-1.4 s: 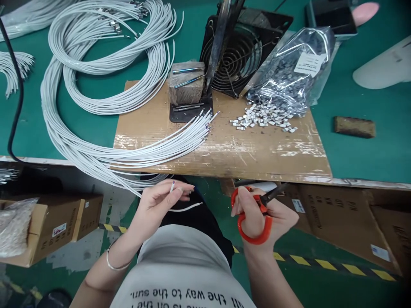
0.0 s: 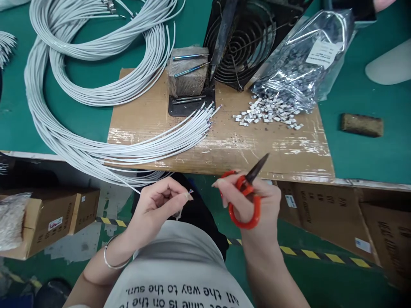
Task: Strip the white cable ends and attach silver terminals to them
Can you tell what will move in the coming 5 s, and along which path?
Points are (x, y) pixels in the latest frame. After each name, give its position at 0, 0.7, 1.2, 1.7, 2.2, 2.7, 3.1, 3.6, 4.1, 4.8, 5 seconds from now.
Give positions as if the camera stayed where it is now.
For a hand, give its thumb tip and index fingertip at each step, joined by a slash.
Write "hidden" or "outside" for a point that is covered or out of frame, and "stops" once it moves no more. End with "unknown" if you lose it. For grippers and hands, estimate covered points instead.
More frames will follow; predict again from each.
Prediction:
red-handled scissors: (245, 188) (212, 209) (212, 210) (214, 211) (216, 212) (213, 212) (213, 213) (239, 216) (230, 200) (221, 215) (223, 215)
left hand: (189, 193)/(189, 201) (191, 193)/(191, 199) (192, 194)/(192, 199) (191, 198)/(193, 203) (189, 195)/(191, 203) (189, 199)/(191, 202) (188, 199)/(190, 204) (190, 200)/(196, 207) (187, 194)/(187, 202) (157, 173)/(153, 155) (154, 167)/(153, 152)
right hand: (214, 177)/(217, 192) (202, 199)/(221, 220) (204, 197)/(218, 218) unknown

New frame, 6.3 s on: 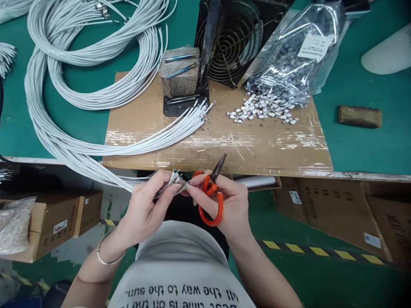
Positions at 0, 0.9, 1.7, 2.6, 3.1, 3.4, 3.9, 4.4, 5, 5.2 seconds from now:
red-handled scissors: (211, 188) (235, 186) (211, 216) (212, 218) (235, 211) (241, 207) (224, 200) (228, 198) (211, 213) (208, 212)
left hand: (175, 186)/(180, 191) (187, 195)/(188, 195) (187, 199)/(190, 205) (187, 198)/(190, 204) (185, 190)/(189, 192) (181, 186)/(177, 191) (186, 196)/(182, 200) (186, 196)/(179, 208) (187, 196)/(189, 204) (186, 197)/(189, 203)
right hand: (184, 187)/(188, 190) (211, 177)/(216, 197) (197, 209)/(219, 225) (201, 210)/(225, 227) (217, 191)/(238, 219) (221, 189)/(234, 218) (199, 196)/(198, 193) (204, 182)/(205, 196) (190, 206)/(216, 219) (192, 205)/(216, 220)

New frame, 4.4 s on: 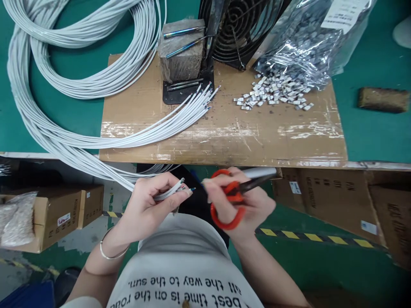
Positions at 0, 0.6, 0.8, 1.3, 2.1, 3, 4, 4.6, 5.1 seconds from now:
red-handled scissors: (234, 192) (214, 206) (211, 205) (213, 206) (230, 201) (247, 190) (214, 204) (211, 204) (224, 201)
left hand: (188, 190)/(180, 203) (189, 189)/(191, 198) (188, 190)/(191, 197) (189, 192)/(192, 197) (182, 181)/(189, 193) (178, 177)/(174, 181) (186, 183)/(186, 189) (185, 184)/(186, 191) (183, 180)/(188, 188)
right hand: (207, 175)/(208, 189) (192, 200)/(220, 212) (194, 198)/(219, 213) (202, 201)/(227, 214) (207, 181)/(231, 207) (219, 175)/(220, 189) (188, 198)/(212, 208) (194, 194)/(224, 207) (205, 181)/(233, 206)

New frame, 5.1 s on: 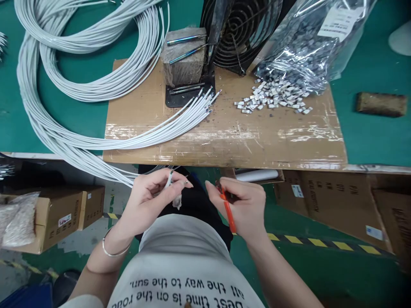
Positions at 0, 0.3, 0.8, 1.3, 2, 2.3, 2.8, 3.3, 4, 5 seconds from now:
red-handled scissors: (225, 202) (227, 201) (211, 202) (210, 202) (208, 199) (208, 199) (207, 199) (233, 194) (256, 188) (213, 185)
left hand: (185, 180)/(190, 189) (186, 179)/(187, 191) (191, 182)/(187, 188) (189, 182)/(186, 189) (187, 182)/(185, 188) (187, 180)/(185, 189) (187, 182)/(185, 188) (188, 188)/(186, 192) (184, 178)/(189, 182) (179, 185)/(174, 190)
right hand: (207, 182)/(235, 207) (204, 180)/(234, 206) (201, 193)/(218, 210) (204, 190)/(219, 213) (205, 187)/(212, 208) (205, 186)/(213, 208) (202, 188)/(218, 211) (223, 174)/(227, 204) (234, 170)/(241, 193) (189, 182)/(186, 179)

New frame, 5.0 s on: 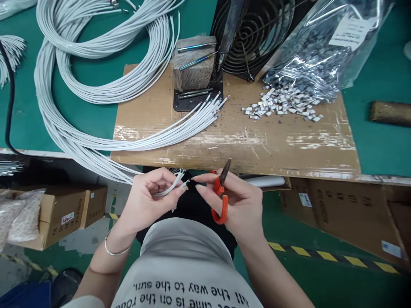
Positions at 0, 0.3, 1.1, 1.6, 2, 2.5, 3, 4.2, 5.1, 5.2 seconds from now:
red-handled scissors: (220, 190) (213, 193) (251, 181) (222, 193) (223, 210) (215, 209) (215, 209) (252, 185) (258, 180) (253, 183)
left hand: (185, 189)/(180, 193) (187, 191)/(179, 195) (189, 193)/(186, 201) (190, 191)/(184, 199) (191, 189)/(194, 194) (189, 189)/(191, 194) (190, 188)/(193, 194) (188, 188)/(190, 200) (191, 183)/(188, 194) (191, 182)/(188, 193)
right hand: (195, 185)/(192, 182) (190, 187)/(186, 186) (214, 173)/(205, 181) (191, 180)/(192, 191) (195, 200)/(216, 212) (198, 199)/(229, 215) (203, 192)/(230, 214) (214, 171)/(212, 185) (223, 168)/(223, 186) (222, 170)/(221, 186)

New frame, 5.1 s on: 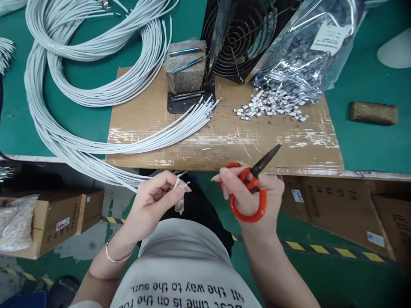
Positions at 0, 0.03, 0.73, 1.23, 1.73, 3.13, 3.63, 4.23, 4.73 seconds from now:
red-handled scissors: (250, 180) (246, 182) (220, 205) (223, 204) (227, 204) (228, 207) (259, 199) (247, 210) (210, 199)
bunch of white cables: (123, 179) (123, 179) (124, 180) (125, 180) (125, 181) (127, 182) (129, 180) (149, 180) (149, 180)
bunch of white cables: (134, 147) (134, 147) (134, 147) (134, 147) (134, 147) (134, 147) (134, 147) (141, 150) (145, 152)
left hand: (186, 184)/(184, 195) (186, 184)/(184, 194) (189, 184)/(192, 199) (190, 186)/(197, 196) (193, 188)/(192, 191) (196, 189)/(197, 197) (195, 201)/(211, 183) (145, 153)/(150, 146) (137, 161)/(143, 160)
right hand: (217, 168)/(217, 186) (216, 170)/(216, 186) (200, 190)/(209, 206) (202, 190)/(211, 204) (203, 190)/(221, 206) (210, 188)/(241, 213) (231, 179)/(247, 206) (221, 193)/(220, 199) (200, 191)/(205, 203)

